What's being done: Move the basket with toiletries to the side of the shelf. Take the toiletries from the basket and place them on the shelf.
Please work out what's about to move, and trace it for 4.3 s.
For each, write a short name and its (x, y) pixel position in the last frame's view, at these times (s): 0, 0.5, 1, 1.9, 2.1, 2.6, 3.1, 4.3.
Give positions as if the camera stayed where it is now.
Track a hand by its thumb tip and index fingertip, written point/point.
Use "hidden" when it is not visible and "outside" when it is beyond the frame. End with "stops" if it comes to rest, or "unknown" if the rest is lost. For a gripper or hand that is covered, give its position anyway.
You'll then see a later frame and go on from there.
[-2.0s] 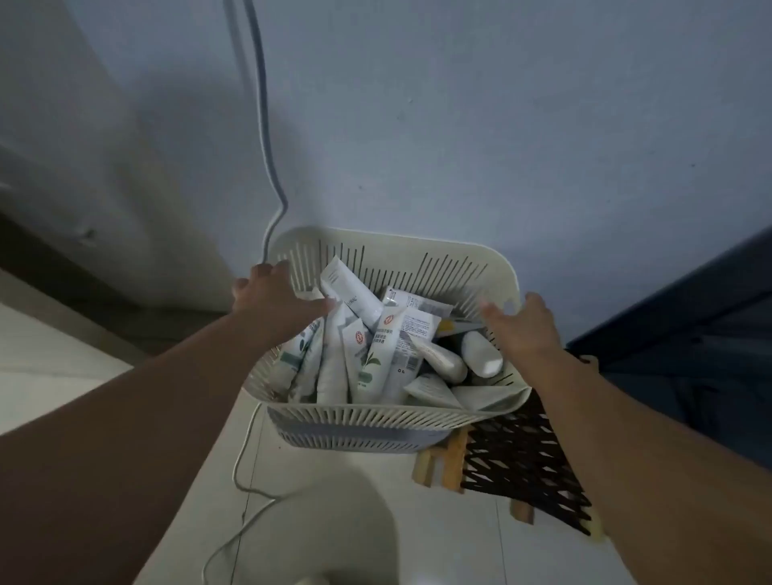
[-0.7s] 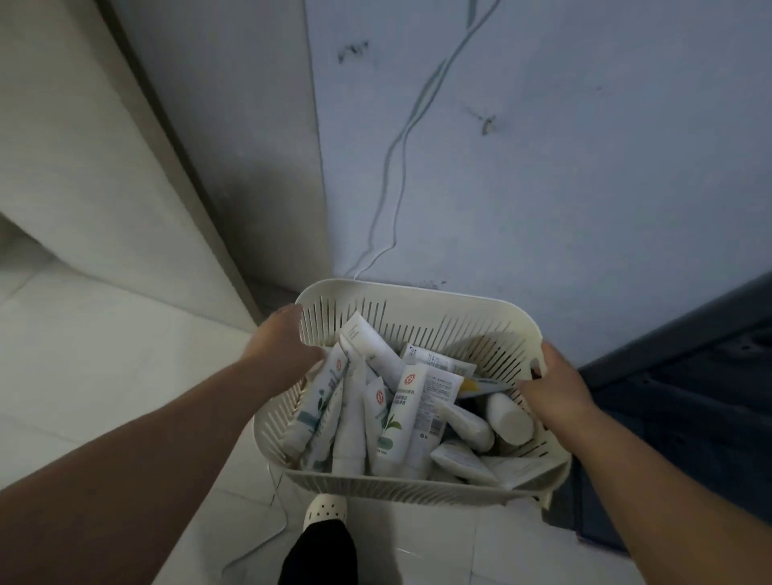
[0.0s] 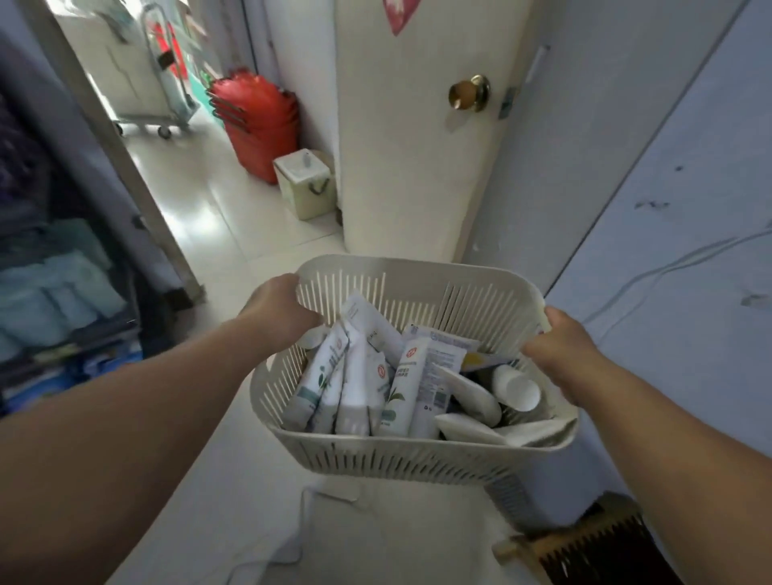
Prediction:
cream slotted plastic basket: (413, 368) (114, 354) outside outside outside outside outside outside
left hand: (321, 312)/(310, 291) outside outside outside outside outside outside outside
right hand: (521, 343)/(524, 321) (254, 290)/(247, 271) outside outside outside outside outside outside

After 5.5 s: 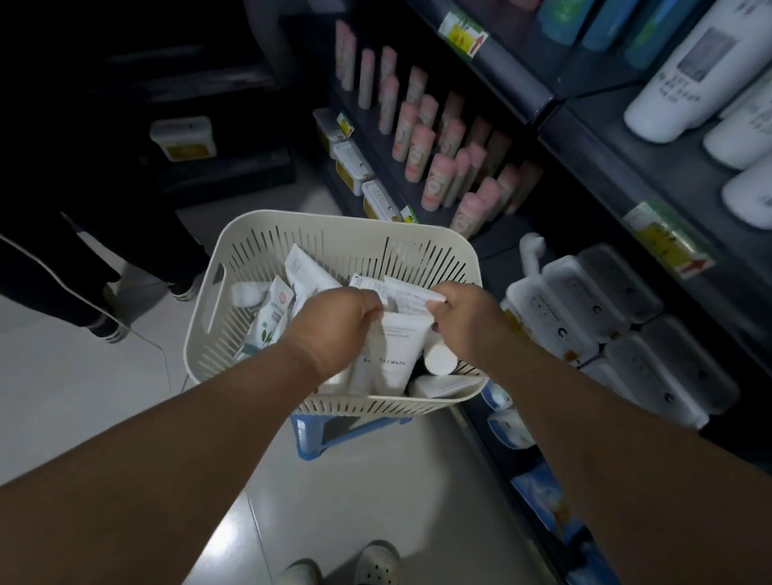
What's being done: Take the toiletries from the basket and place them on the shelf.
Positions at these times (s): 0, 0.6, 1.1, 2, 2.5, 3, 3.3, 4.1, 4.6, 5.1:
white FLORAL tube: (413, 298) outside hidden hidden hidden hidden hidden hidden hidden hidden
left hand: (371, 309)/(382, 312) outside unknown
right hand: (430, 299)/(423, 301) outside unknown

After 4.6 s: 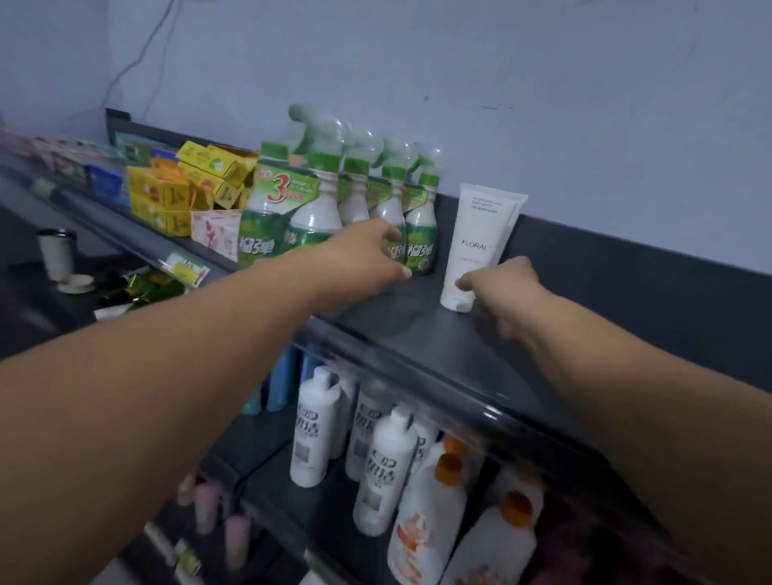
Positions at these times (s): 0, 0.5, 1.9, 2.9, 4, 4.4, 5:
white tube with green leaf print: hidden hidden outside outside (636, 268) (616, 279) (590, 275)
white tube with green leaf print: hidden hidden outside (124, 582) (735, 302) (725, 305) (661, 296)
left hand: (413, 268)/(400, 233) (114, 440)/(137, 369) outside (39, 534)/(27, 564) (623, 203)/(646, 203) (620, 223)/(631, 228) (586, 239)/(591, 224)
right hand: (453, 281)/(483, 272) (162, 447)/(204, 402) outside (144, 558)/(137, 542) (743, 288)/(724, 281) (736, 289)/(716, 283) (669, 284)/(657, 277)

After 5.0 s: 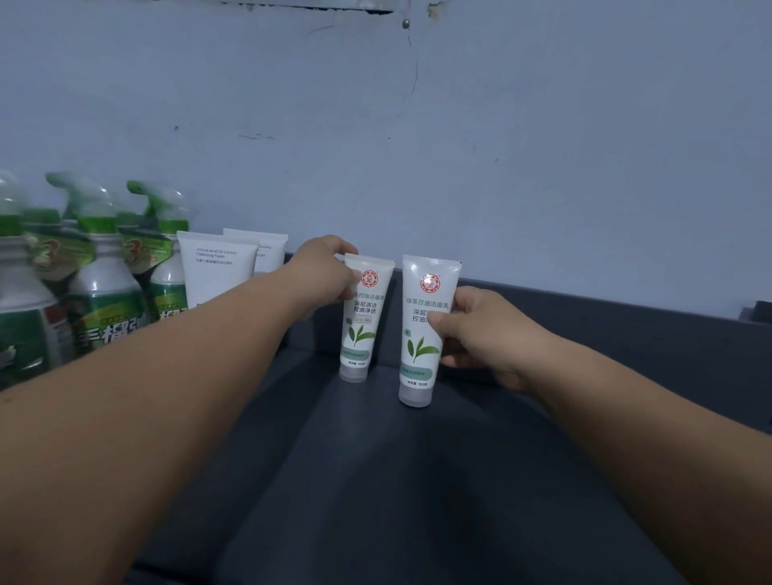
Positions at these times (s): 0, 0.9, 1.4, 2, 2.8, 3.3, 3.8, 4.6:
white tube with green leaf print: (362, 317) (330, 266) hidden hidden hidden hidden hidden hidden
white tube with green leaf print: (425, 330) (350, 330) (357, 317) stops
left hand: (354, 277)/(359, 259) (299, 312)/(314, 299) (260, 335)/(277, 312) unknown
right hand: (428, 317)/(420, 310) (350, 323)/(340, 314) (367, 310)/(368, 288) unknown

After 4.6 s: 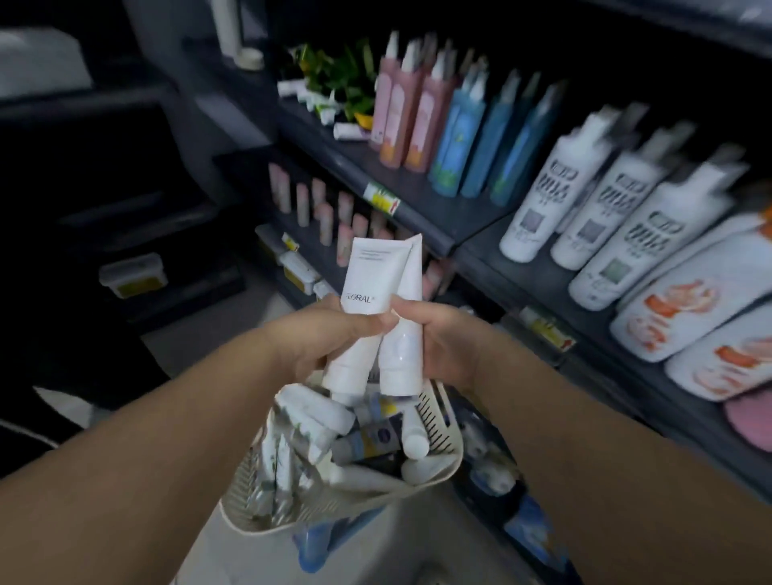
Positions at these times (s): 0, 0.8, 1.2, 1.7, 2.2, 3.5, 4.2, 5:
white FLORAL tube: (365, 316) outside outside outside outside outside stops
white FLORAL tube: (404, 320) outside hidden outside outside outside outside outside
left hand: (404, 326)/(398, 312) outside outside outside outside outside outside (310, 355)/(272, 329)
right hand: (384, 304)/(362, 309) outside unknown

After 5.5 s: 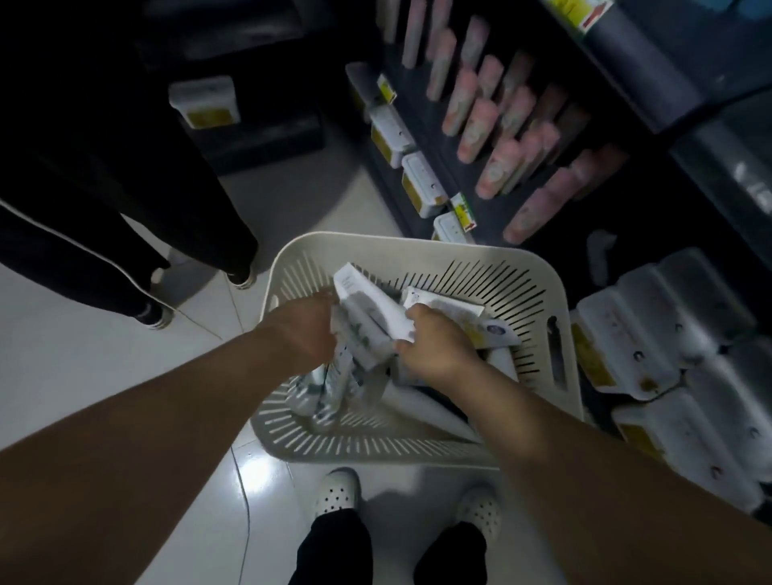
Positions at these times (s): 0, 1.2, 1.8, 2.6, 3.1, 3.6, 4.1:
white tube with green leaf print: (338, 368) (407, 259) hidden hidden hidden hidden hidden
white tube with green leaf print: (374, 344) (433, 284) hidden hidden hidden hidden hidden
left hand: (332, 331)/(336, 303) (392, 222)/(406, 222) unknown
right hand: (395, 337)/(406, 314) (439, 234)/(445, 231) unknown

